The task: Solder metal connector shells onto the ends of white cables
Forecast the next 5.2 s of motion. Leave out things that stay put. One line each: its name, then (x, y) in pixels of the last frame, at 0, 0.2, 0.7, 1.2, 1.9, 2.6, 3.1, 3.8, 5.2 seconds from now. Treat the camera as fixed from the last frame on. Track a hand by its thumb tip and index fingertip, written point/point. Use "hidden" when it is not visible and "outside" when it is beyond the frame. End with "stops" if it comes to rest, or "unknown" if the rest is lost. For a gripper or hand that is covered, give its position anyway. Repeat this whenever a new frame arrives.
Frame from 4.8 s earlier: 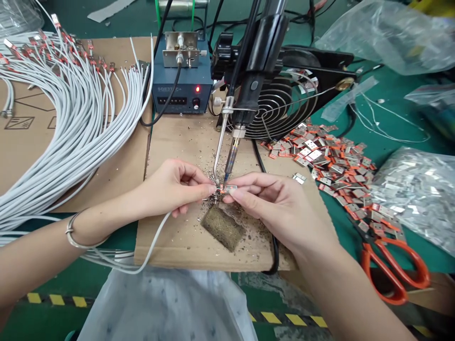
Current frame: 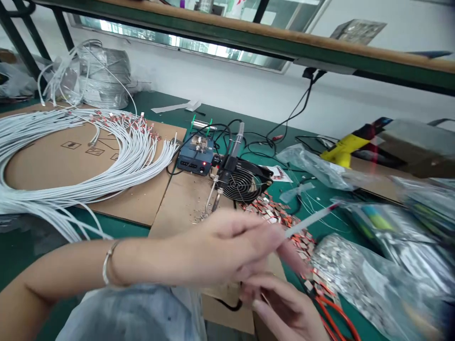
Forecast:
white cable: (302, 225) (229, 292) (215, 290) (211, 288) (211, 286) (213, 284) (212, 286) (163, 257) hidden
orange-handled scissors: (333, 315) (333, 315) (333, 315) (333, 315) (333, 315) (333, 315) (333, 315) (333, 315) (321, 327)
left hand: (288, 231)/(308, 288) (220, 297)/(231, 301) (215, 295)/(209, 304) (203, 283)/(206, 300) (212, 278)/(205, 304) (216, 279)/(211, 295) (211, 286)/(208, 304) (179, 237)/(179, 239) unknown
right hand: (251, 294)/(243, 287) (239, 291)/(233, 277) (217, 290)/(215, 286) (216, 286)/(218, 292) (217, 293)/(216, 282) (234, 284)/(232, 271) (214, 282)/(220, 297) (270, 223)/(270, 225) (370, 334)/(365, 337)

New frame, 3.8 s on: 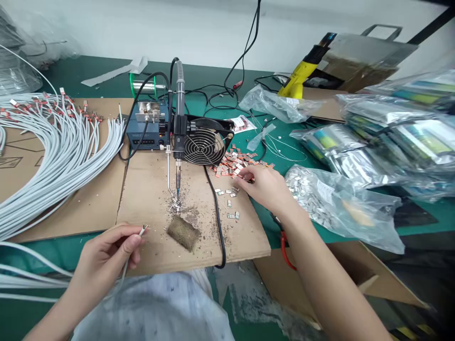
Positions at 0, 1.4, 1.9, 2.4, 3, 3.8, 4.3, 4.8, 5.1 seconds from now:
white cable: (127, 265) hidden hidden hidden (116, 269) (132, 241) stops
metal connector with orange insert: hidden hidden hidden hidden (208, 225) (181, 198) stops
orange-handled scissors: (286, 246) (290, 248) (379, 216) (316, 197) stops
right hand: (240, 177)/(240, 179) (326, 243)/(322, 245) (410, 188)/(397, 195) (262, 196)/(255, 199) (210, 226)/(202, 222) (178, 200)/(182, 198) stops

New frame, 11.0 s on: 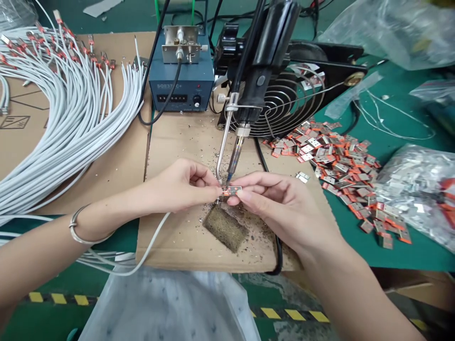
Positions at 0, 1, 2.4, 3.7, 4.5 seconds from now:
left hand: (222, 197)/(216, 197) (220, 194)/(214, 198) (214, 192)/(213, 197) (218, 197)/(215, 200) (220, 195)/(218, 200)

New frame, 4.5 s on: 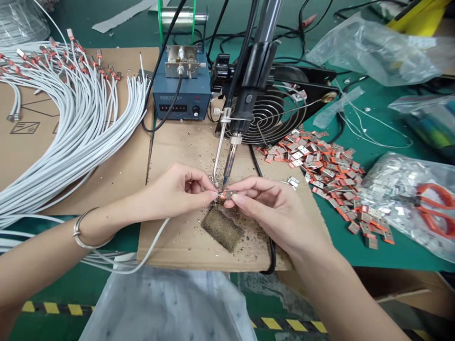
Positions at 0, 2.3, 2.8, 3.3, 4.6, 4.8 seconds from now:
white cable: hidden hidden (235, 262) (214, 282) (230, 297) (228, 290)

